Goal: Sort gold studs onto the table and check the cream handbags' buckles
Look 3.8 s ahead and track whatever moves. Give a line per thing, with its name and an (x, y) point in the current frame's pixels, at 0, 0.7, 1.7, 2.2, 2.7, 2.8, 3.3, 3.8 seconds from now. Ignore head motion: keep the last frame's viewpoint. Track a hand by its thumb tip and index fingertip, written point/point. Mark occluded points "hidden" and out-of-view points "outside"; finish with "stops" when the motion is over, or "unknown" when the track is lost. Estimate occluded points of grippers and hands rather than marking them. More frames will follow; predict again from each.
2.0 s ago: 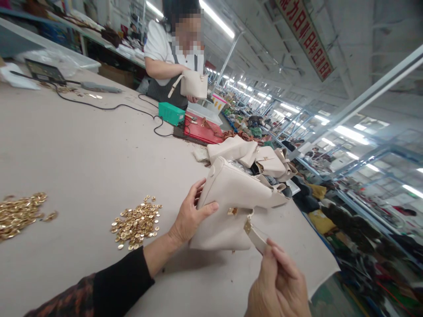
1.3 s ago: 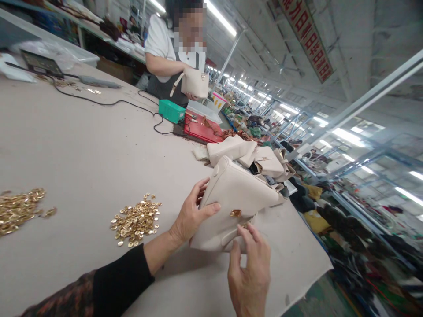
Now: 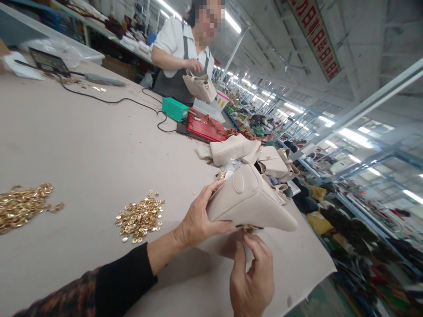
cream handbag with gold buckle: (243, 210) (237, 226) (213, 261) (227, 250) (263, 254) (258, 252) (245, 254) (242, 244)
left hand: (236, 228)/(223, 182) (227, 210)/(225, 188) (230, 214)/(236, 223) (227, 204)/(236, 217) (232, 215)/(241, 236) (233, 217)/(249, 242) (228, 216)/(248, 240) (221, 213)/(238, 234)
right hand: (241, 244)/(243, 237) (252, 246)/(255, 231) (277, 228)/(276, 229) (260, 220)/(265, 213) (314, 220)/(314, 223) (311, 222)/(312, 225) (284, 225)/(285, 215) (286, 233)/(290, 224)

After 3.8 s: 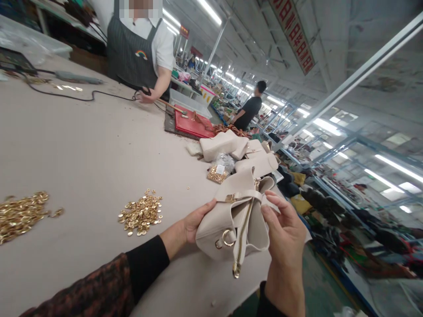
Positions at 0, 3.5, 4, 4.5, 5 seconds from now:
cream handbag with gold buckle: (233, 222) (222, 235) (230, 243) (235, 255) (232, 272)
left hand: (215, 201)/(230, 216) (215, 190)/(207, 197) (217, 206)/(209, 205) (225, 214)/(211, 206) (218, 230)/(205, 216)

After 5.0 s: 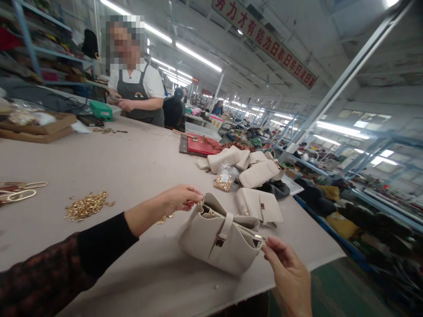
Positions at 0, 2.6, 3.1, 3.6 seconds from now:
cream handbag with gold buckle: (221, 238) (164, 225) (176, 224) (176, 224)
left hand: (207, 202)/(201, 198) (179, 210)/(187, 211) (186, 209)/(195, 207) (180, 222)/(196, 215)

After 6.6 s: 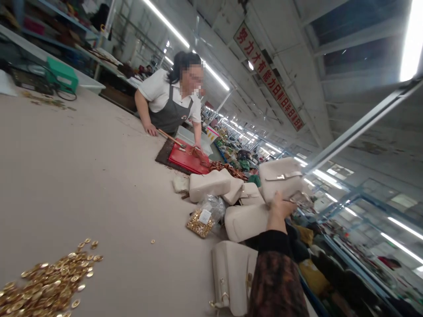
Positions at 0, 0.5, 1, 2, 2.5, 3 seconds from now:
cream handbag with gold buckle: (280, 180) (239, 192) stops
right hand: (272, 190)/(282, 197) (262, 205)/(271, 201) outside unknown

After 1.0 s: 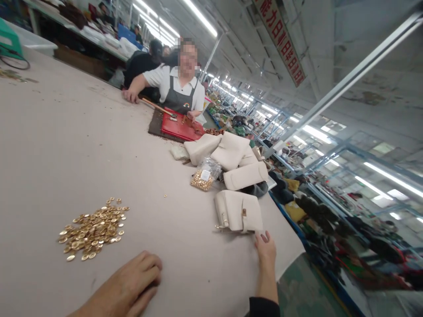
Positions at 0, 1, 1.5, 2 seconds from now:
left hand: (152, 287)/(156, 294) outside unknown

